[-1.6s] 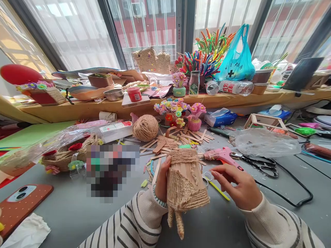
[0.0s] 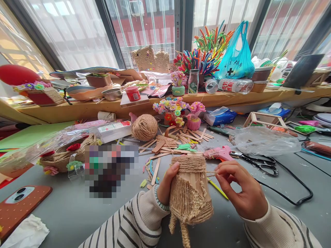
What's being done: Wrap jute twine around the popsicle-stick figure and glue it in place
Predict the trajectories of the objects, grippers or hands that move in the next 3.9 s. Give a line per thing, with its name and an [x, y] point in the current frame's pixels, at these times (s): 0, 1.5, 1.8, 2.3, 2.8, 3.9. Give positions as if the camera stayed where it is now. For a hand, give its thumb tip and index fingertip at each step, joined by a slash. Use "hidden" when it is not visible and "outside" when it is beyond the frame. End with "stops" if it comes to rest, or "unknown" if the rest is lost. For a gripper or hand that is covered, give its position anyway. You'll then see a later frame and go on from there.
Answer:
twine-wrapped popsicle-stick figure: [190, 191] [185, 181] [186, 181] [188, 187] stops
small silver scissors: hidden [219, 165] [229, 184] [221, 196] [221, 196] [214, 195]
left hand: [179, 160]/[195, 161] [169, 156]/[185, 154] [172, 157]/[185, 153] [174, 166]/[186, 152] [173, 165]/[185, 151] [172, 163]/[183, 149]
right hand: [218, 174]/[217, 175] [214, 168]/[217, 178] [239, 192]/[235, 210] [233, 207]/[235, 229] [233, 210]/[235, 233] [217, 203]/[228, 219]

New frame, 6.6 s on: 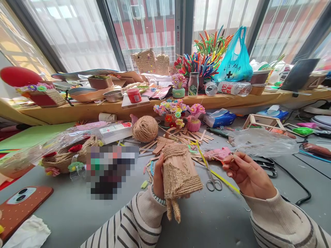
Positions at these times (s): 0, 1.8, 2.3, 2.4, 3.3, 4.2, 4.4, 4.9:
twine-wrapped popsicle-stick figure: [179, 174] [190, 184] [195, 187] [195, 186] [194, 189] stops
left hand: [165, 152]/[179, 148] [183, 162]/[186, 155] [187, 162]/[188, 159] [187, 163]/[188, 159] [192, 171]/[188, 159] [195, 172]/[189, 159] stops
right hand: [235, 156]/[234, 160] [224, 175]/[219, 174] [216, 180]/[210, 179] [215, 181]/[210, 180] [213, 180]/[210, 182] [210, 180]/[210, 183] [207, 180]/[210, 184] [211, 178]/[211, 186]

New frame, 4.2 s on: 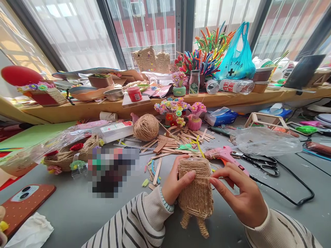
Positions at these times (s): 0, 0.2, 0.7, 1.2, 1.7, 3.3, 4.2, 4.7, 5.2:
left hand: [196, 171]/[190, 158] [197, 172]/[190, 158] [196, 172]/[190, 158] [196, 172]/[191, 158] [195, 174]/[190, 157] [184, 161]/[201, 165] [186, 170]/[193, 156] unknown
right hand: [211, 179]/[211, 182] [208, 179]/[211, 183] [212, 177]/[213, 185] [208, 179]/[211, 184] [207, 178]/[211, 186] [217, 169]/[219, 174] [216, 172]/[222, 178] [217, 172]/[219, 174] [216, 175]/[219, 169]

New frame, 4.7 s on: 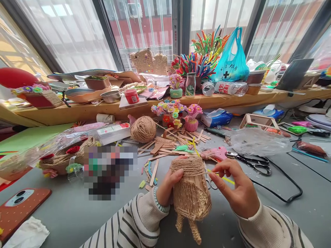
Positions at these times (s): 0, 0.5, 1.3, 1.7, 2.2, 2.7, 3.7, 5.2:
twine-wrapped popsicle-stick figure: hidden hidden [191, 191] [191, 192] [191, 193] [191, 192] [192, 193] [164, 172]
right hand: [211, 173]/[213, 174] [210, 176]/[213, 170] [216, 174]/[215, 174] [216, 174]/[215, 174] [218, 174]/[215, 176] [213, 175]/[213, 174] [212, 174]/[214, 179] [225, 161]/[224, 163]

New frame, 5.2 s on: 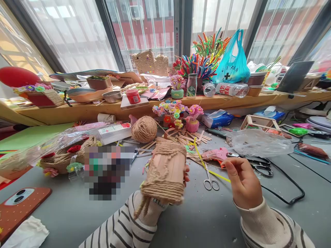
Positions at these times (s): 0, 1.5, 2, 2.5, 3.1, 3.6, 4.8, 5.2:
twine-wrapped popsicle-stick figure: [165, 172] [186, 180] [188, 181] [190, 181] [193, 180] stops
pink hot glue gun: [218, 155] [220, 155] [223, 151] [234, 142] [233, 154] [231, 156] [229, 159] [229, 159]
left hand: [154, 157]/[183, 163] [179, 158]/[187, 155] unknown
right hand: [227, 161]/[225, 163] [225, 160]/[229, 159] [229, 156]/[230, 153] [236, 152]/[240, 145] [226, 161]/[238, 160] [225, 164]/[238, 171] [225, 163]/[232, 166] [226, 164]/[230, 165]

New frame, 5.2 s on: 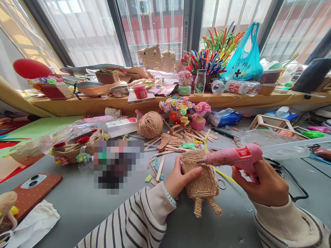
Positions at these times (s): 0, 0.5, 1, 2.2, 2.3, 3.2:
pink hot glue gun: [240, 158] [241, 158] [242, 158] [244, 158] [245, 158] [248, 157]
right hand: [235, 163]/[240, 164] [236, 163]/[239, 165] [237, 164]/[242, 151] [241, 163]/[242, 156] [242, 162]/[241, 157] [242, 162]/[242, 158]

